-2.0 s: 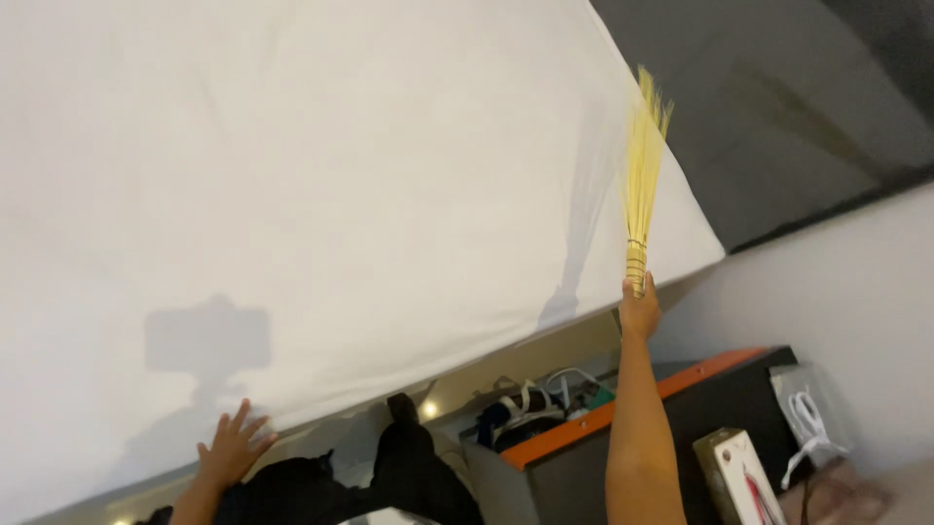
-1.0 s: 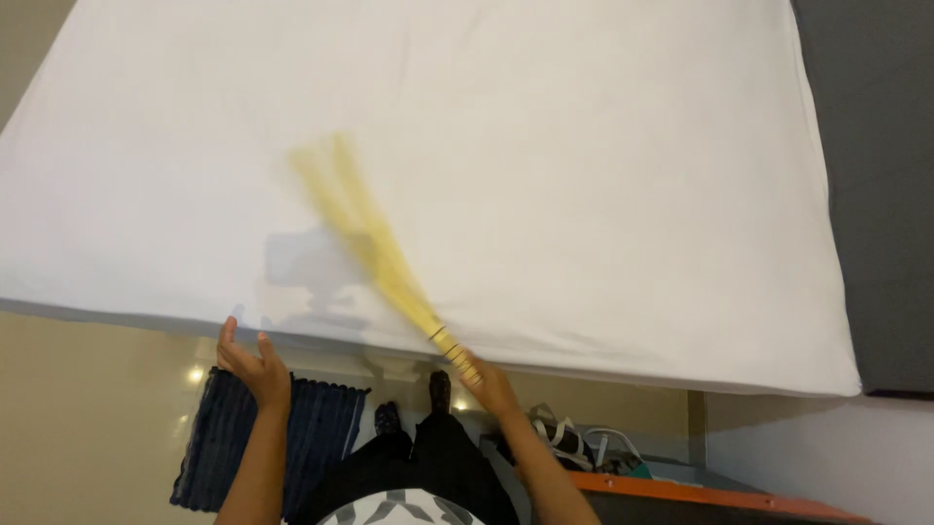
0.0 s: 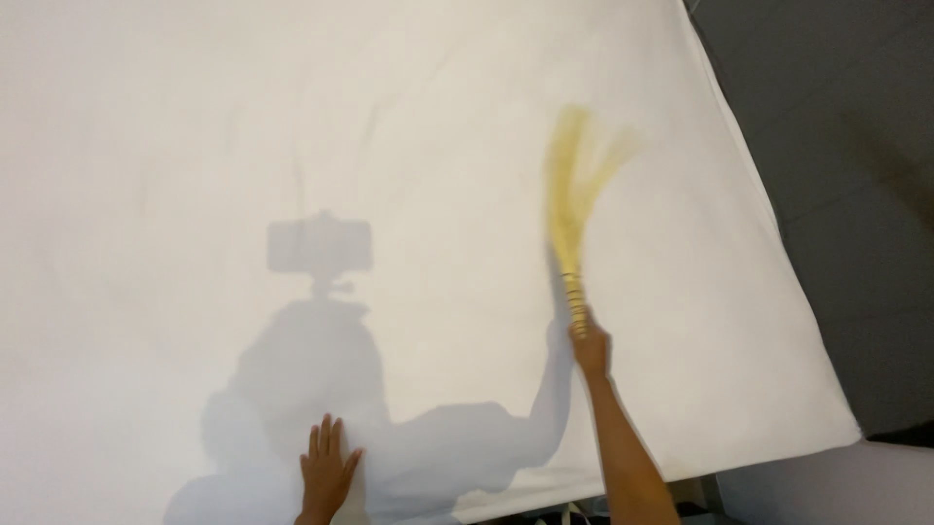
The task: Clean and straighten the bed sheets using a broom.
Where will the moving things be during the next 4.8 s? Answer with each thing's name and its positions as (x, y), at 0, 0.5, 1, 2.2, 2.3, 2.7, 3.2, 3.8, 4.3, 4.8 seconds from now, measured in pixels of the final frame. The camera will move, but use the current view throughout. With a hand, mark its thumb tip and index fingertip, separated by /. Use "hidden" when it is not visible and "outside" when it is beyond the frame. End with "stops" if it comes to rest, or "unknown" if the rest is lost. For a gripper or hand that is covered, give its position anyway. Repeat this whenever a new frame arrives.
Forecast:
yellow stick hand broom: (566, 233) (582, 137) (141, 390) (401, 360) (258, 458) (715, 315) outside (25, 498) (139, 277) outside
left hand: (361, 452)/(337, 422) (321, 459)/(313, 425) outside outside outside (381, 497)/(366, 459) outside/(263, 522) outside/(144, 501) (77, 523)/(91, 485) outside
right hand: (566, 338)/(578, 322) (550, 256)/(575, 242) (334, 383)/(322, 361) (427, 481)/(438, 451) outside/(391, 521) (631, 440)/(648, 425) outside/(331, 508) outside/(171, 508) (125, 422)/(157, 398) (76, 389)/(86, 362)

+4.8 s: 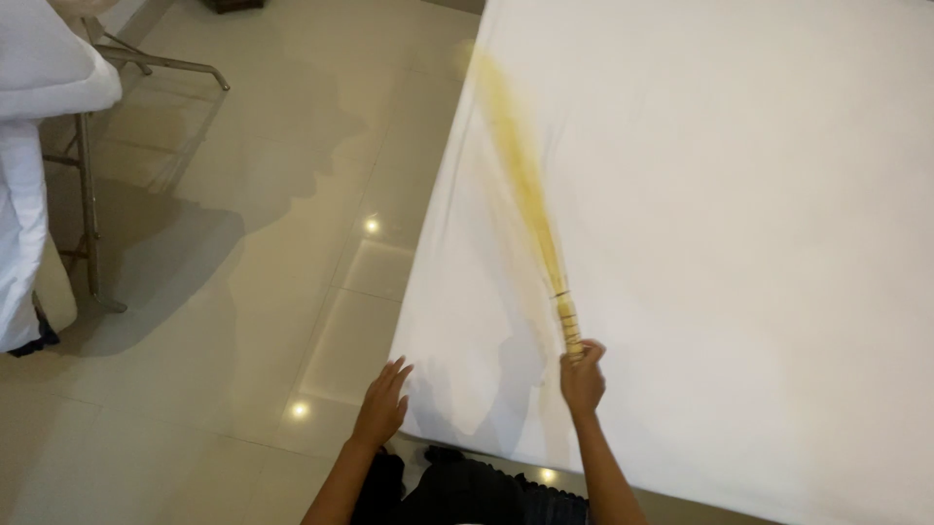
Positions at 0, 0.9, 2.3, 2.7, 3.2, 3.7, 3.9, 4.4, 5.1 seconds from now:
yellow stick hand broom: (537, 219) (720, 418) (742, 222) (495, 109) (720, 220) stops
white bed sheet: (715, 233) (715, 233) (715, 233) (715, 233) (715, 233) (625, 199) (623, 196) (649, 174) (731, 178)
left hand: (404, 398)/(412, 365) (428, 375)/(453, 352) (462, 219)/(475, 219) (471, 210)/(480, 216) (498, 223)/(534, 229) (498, 212)/(513, 219) (514, 214)/(516, 213) (489, 198)/(508, 197) (602, 180)/(611, 175)
right hand: (563, 354)/(584, 339) (628, 434)/(648, 443) (637, 279)/(670, 289) (528, 243)/(540, 221) (554, 273)/(585, 273) (494, 251)/(518, 250) (510, 250)/(517, 249) (487, 221)/(507, 224) (595, 219)/(616, 215)

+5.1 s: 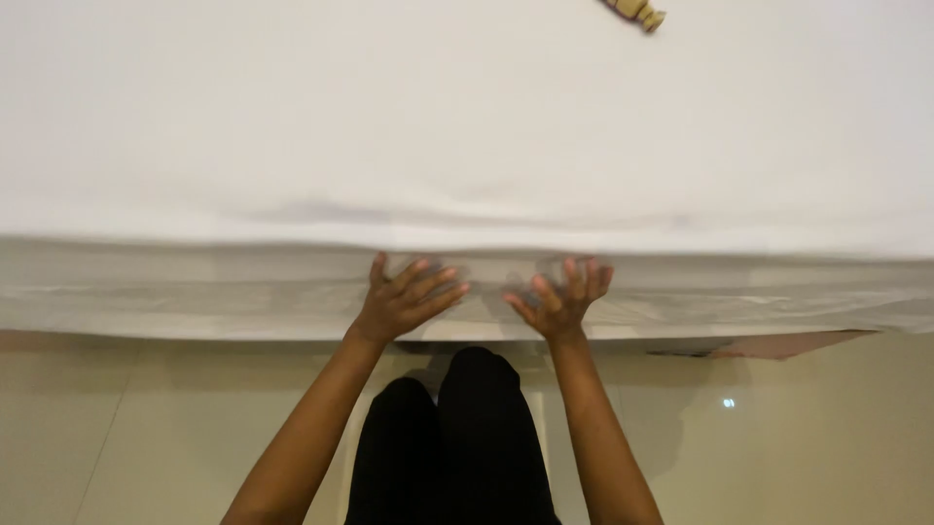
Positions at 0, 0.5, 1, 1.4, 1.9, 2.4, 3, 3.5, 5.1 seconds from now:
yellow stick hand broom: (620, 4) (620, 4) (620, 4) (620, 4) (620, 4) outside (453, 150) (700, 258) outside
white bed sheet: (452, 131) (469, 107) (477, 122) (474, 134) (403, 151) stops
left hand: (456, 288)/(469, 279) (439, 269)/(443, 273) (435, 288)/(450, 273) (435, 286)/(451, 277) (427, 344)/(454, 335) (384, 250)/(360, 175) (412, 366)/(410, 325) outside/(322, 500) unknown
right hand: (508, 292)/(530, 270) (534, 265)/(530, 268) (486, 295)/(493, 274) (506, 295)/(495, 286) (515, 367)/(510, 354) (653, 8)/outside (536, 261)/(543, 226) (649, 403)/(660, 390) (277, 351)/(233, 342)

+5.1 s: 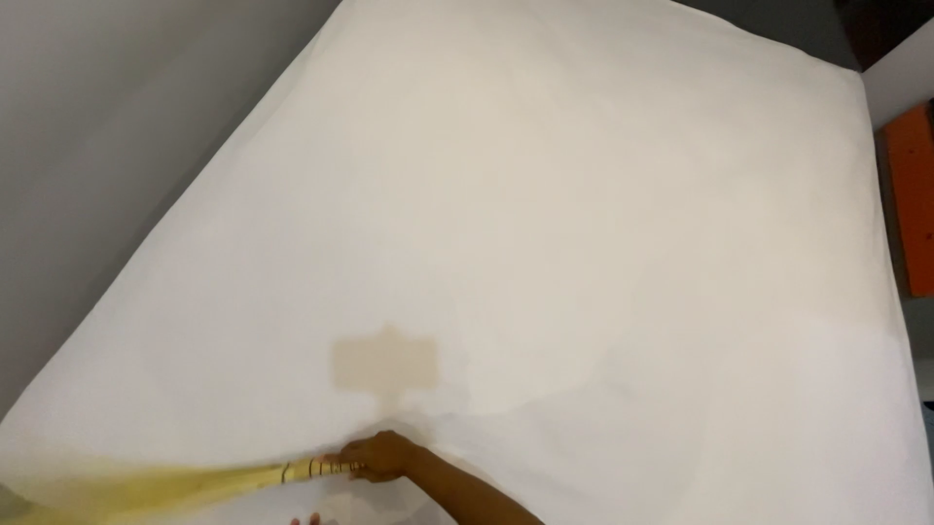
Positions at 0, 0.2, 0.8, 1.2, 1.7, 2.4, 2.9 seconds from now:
yellow stick hand broom: (190, 489) (197, 496) outside (493, 489) outside outside outside
right hand: (350, 476)/(323, 458) (393, 524)/(383, 491) outside outside outside outside outside

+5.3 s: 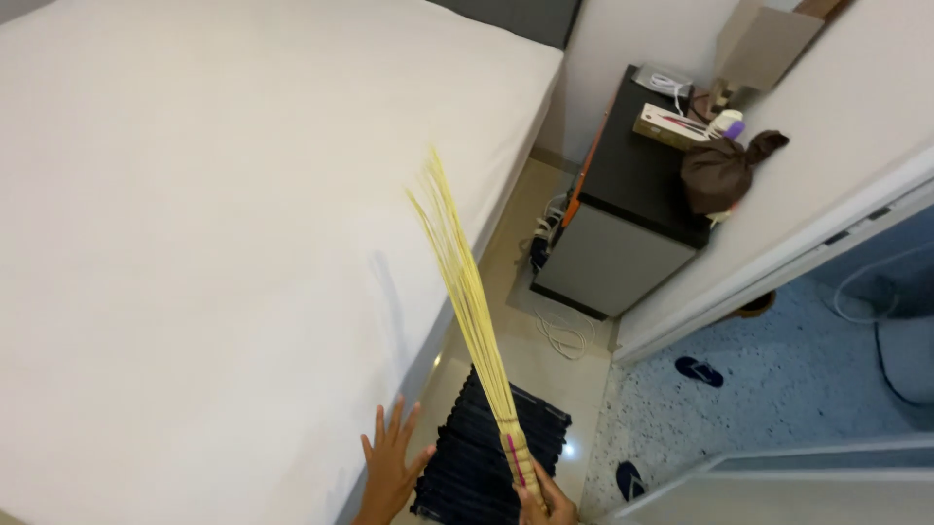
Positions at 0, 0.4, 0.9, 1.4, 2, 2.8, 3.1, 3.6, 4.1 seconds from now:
yellow stick hand broom: (479, 335) (453, 259) (506, 104) (538, 27) (458, 89) (346, 284) (290, 257) (263, 387) (174, 340)
left hand: (436, 446)/(417, 405) (485, 393)/(467, 359) (484, 226)/(462, 205) (455, 236)/(427, 231) (470, 233)/(439, 225) (403, 327)/(371, 323) (384, 346)/(345, 345) (308, 412)/(258, 423) (236, 467)/(204, 476)
right hand: (527, 488)/(533, 453) (530, 417)/(536, 384) (552, 237)/(558, 216) (566, 99)/(574, 93) (510, 129)/(507, 124) (442, 249)/(427, 248) (415, 228)/(399, 221) (376, 324)/(369, 324) (279, 345)/(277, 336)

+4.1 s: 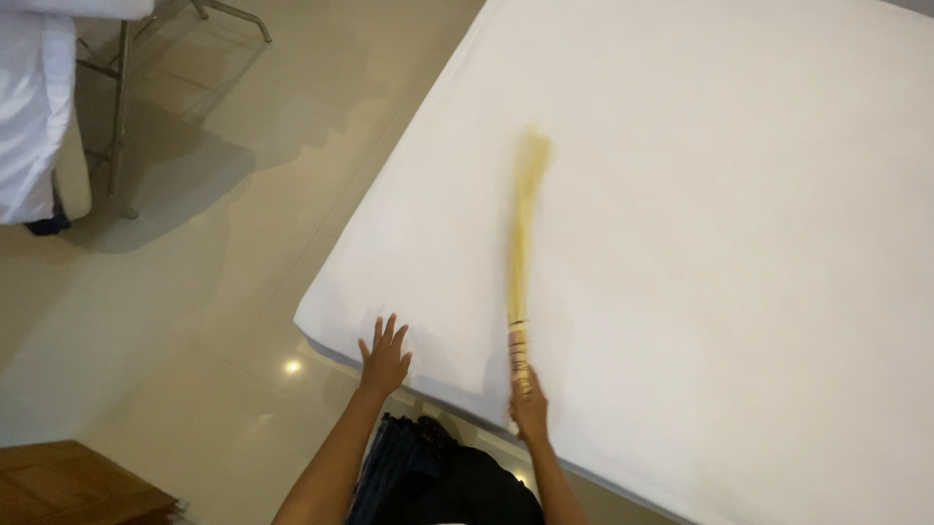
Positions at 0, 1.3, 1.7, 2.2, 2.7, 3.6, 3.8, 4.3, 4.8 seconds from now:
yellow stick hand broom: (517, 284) (604, 273) (422, 181) (622, 314) (590, 94) (647, 38) (688, 126) outside outside
left hand: (406, 355)/(401, 328) (304, 267)/(307, 243) (340, 207)/(345, 191) (421, 200)/(439, 188) (465, 125)/(482, 114) (500, 98)/(523, 100) (519, 69)/(545, 63) (511, 29)/(536, 21) (512, 6)/(523, 8)
right hand: (514, 379)/(524, 369) (524, 314)/(531, 328) (395, 268)/(409, 260) (532, 307)/(535, 312) (487, 175)/(494, 180) (554, 106)/(581, 112) (600, 123)/(621, 142) (542, 10)/(565, 21) outside/(552, 5)

